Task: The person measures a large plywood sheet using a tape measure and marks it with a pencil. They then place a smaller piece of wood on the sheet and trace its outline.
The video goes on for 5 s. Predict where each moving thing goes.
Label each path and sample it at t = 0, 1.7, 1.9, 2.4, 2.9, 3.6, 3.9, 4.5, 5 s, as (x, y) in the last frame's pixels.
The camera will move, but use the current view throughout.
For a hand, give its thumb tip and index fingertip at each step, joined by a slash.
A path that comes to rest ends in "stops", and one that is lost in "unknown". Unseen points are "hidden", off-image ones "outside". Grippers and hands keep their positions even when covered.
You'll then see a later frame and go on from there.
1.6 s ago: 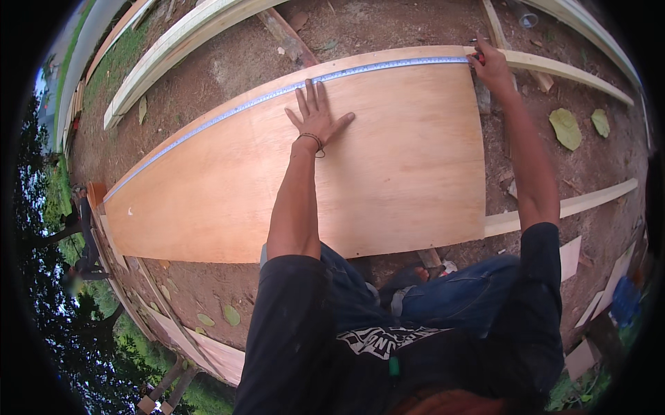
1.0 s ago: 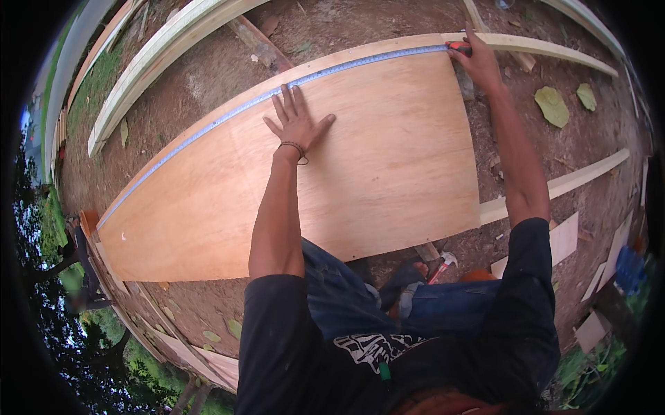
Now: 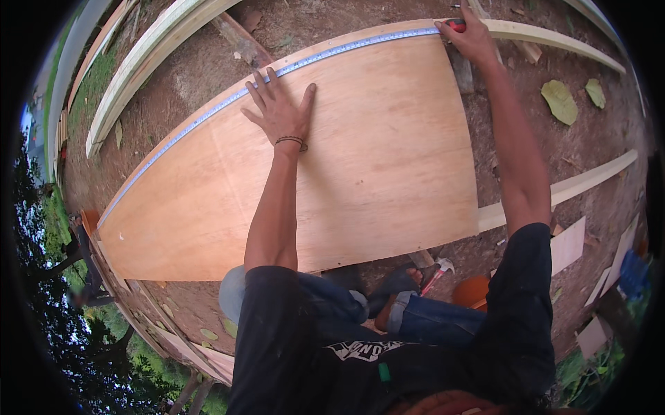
short pencil: (456, 6) hidden (446, 3) (460, 10) (457, 9) (458, 10) (442, 25) (403, 51) (401, 51)
left hand: (315, 86)/(268, 70) (329, 78)/(289, 55) (314, 90)/(277, 71) (317, 88)/(281, 68) unknown

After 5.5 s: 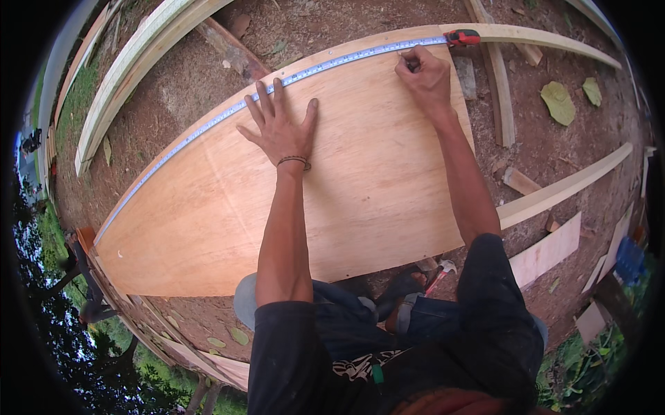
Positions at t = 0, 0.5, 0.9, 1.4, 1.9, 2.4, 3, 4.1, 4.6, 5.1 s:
red and black tape measure: (463, 37) (463, 37) (463, 37) (463, 37) (463, 37) (462, 45) (477, 205) (385, 271) (369, 259) (356, 265)
short pencil: (404, 58) (404, 58) (402, 56) (481, 114) (533, 172) hidden hidden hidden hidden hidden
right hand: (400, 60)/(405, 58) (399, 59)/(406, 60) (401, 57)/(406, 57) (411, 53)/(416, 54) (527, 184)/(525, 168) (466, 56)/(463, 30) (479, 204)/(476, 185) (395, 258)/(386, 246) (376, 271)/(377, 258) (367, 271)/(370, 261)

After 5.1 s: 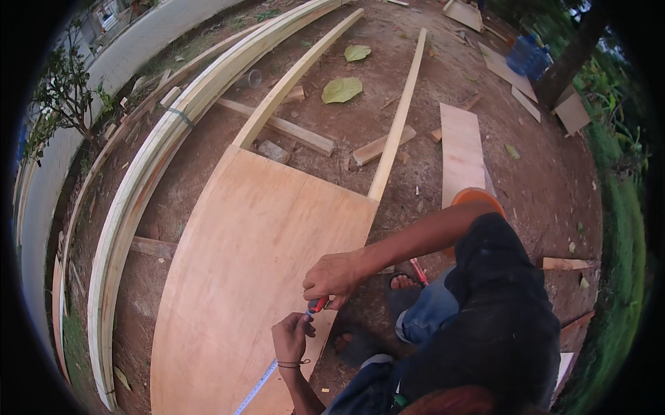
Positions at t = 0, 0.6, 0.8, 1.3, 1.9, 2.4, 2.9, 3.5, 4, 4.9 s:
red and black tape measure: (318, 304) (327, 274) (321, 297) (325, 294) (326, 261) (324, 270) (323, 288) (326, 263) (326, 263) (326, 298)
left hand: (301, 320)/(305, 324) (294, 333)/(297, 336) (308, 315)/(313, 320) (307, 311)/(313, 314) (294, 329)/(300, 333) (304, 316)/(311, 322) (310, 303)/(318, 312) (303, 321)/(310, 327) (299, 325)/(306, 330) (314, 307)/(320, 314)
right hand: (331, 302)/(322, 292) (339, 281)/(328, 270) (334, 293)/(322, 285) (338, 291)/(326, 283) (338, 266)/(327, 258) (338, 271)/(326, 263) (337, 284)/(326, 275) (340, 267)/(326, 259) (337, 267)/(327, 258) (337, 289)/(323, 283)

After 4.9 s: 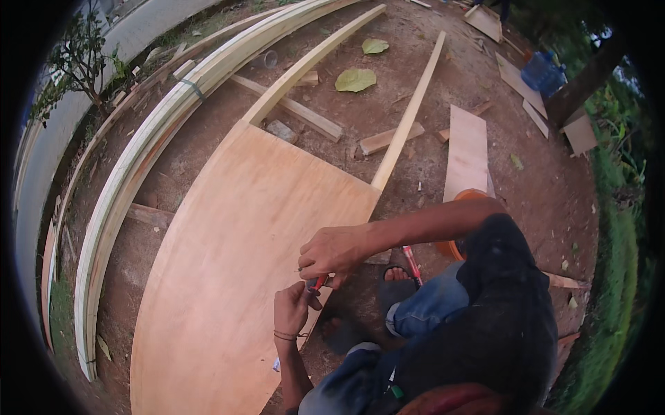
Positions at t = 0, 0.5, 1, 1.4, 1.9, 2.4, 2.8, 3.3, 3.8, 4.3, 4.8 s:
red and black tape measure: (317, 281) (319, 259) (333, 256) (327, 270) (326, 297) (329, 293) (330, 296) (348, 287) (370, 283) (373, 279) (408, 209)
short pencil: hidden hidden hidden (312, 256) (309, 284) (307, 275) (312, 281) (333, 270) hidden hidden hidden
left hand: (304, 290)/(309, 298) (302, 290)/(311, 300) (300, 290)/(307, 304) (302, 278)/(313, 272) (272, 272)/(297, 261) (289, 275)/(305, 280) (292, 268)/(313, 272) (304, 262)/(332, 255) (342, 262)/(360, 258) (353, 264)/(372, 262) (376, 285)/(377, 285)
right hand: (329, 273)/(316, 265) (334, 259)/(322, 250) (346, 260)/(329, 250) (342, 273)/(325, 265) (340, 303)/(317, 292) (342, 297)/(321, 286) (341, 300)/(323, 286) (349, 301)/(338, 281) (375, 281)/(375, 276) (377, 278)/(378, 272) (420, 215)/(417, 205)

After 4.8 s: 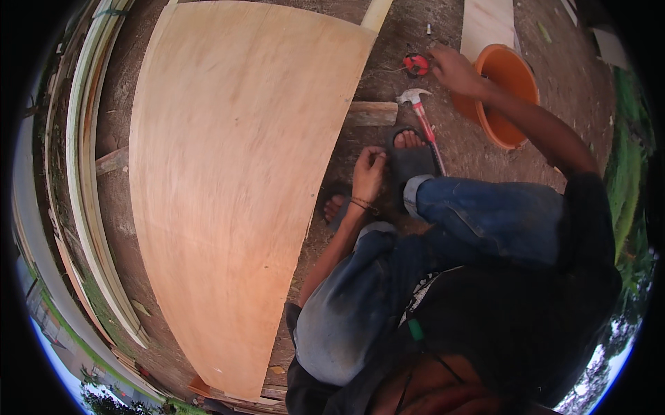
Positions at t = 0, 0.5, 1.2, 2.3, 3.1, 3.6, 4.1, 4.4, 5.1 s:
small pale plywood piece: (487, 23) (487, 23) (487, 23) (478, 14) outside outside (213, 82) (210, 94) (205, 110)
short pencil: hidden hidden hidden hidden hidden hidden hidden (299, 15) (293, 51)
left hand: (382, 154)/(383, 152) (367, 165)/(369, 163) (350, 170)/(350, 165) (351, 182)/(351, 177) (358, 178)/(356, 174) (364, 158)/(357, 140) (254, 171)/(217, 172) (260, 142)/(208, 149) (278, 132)/(217, 143)
right hand: (432, 68)/(427, 55) (433, 124)/(436, 106) (447, 18)/(454, 1) (486, 37)/(504, 40) (486, 7)/(501, 13) unknown

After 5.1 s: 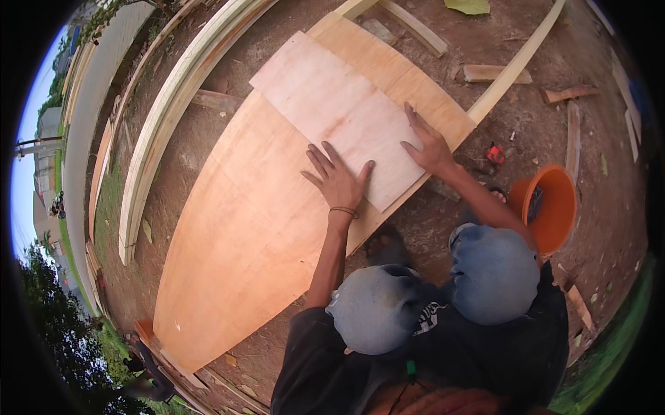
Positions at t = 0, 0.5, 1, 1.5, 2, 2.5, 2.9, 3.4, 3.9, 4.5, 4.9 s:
small pale plywood piece: (341, 115) (345, 113) (359, 118) (351, 108) (351, 114) (341, 110) (344, 108) (354, 113) (355, 112) (355, 114) (364, 121)
short pencil: (415, 110) (419, 109) (451, 95) (413, 113) (417, 121) (420, 121) (422, 122) (423, 126) (421, 128) (419, 129) (454, 103)
left hand: (372, 163)/(321, 144) (361, 170)/(310, 152) (364, 172)/(317, 158) (364, 164)/(314, 158) (359, 168)/(315, 165) (358, 171)/(332, 163) (366, 168)/(335, 157) (370, 180)/(346, 165) (372, 182)/(349, 167) (373, 183)/(347, 171) (383, 179)/(350, 165)
right hand: (405, 143)/(409, 104) (414, 141)/(414, 101) (443, 121)/(447, 80) (407, 156)/(407, 106) (412, 159)/(412, 114) (419, 155)/(413, 114) (421, 154)/(415, 118) (421, 161)/(418, 121) (421, 163)/(417, 122) (420, 165)/(416, 124) (451, 126)/(448, 88)

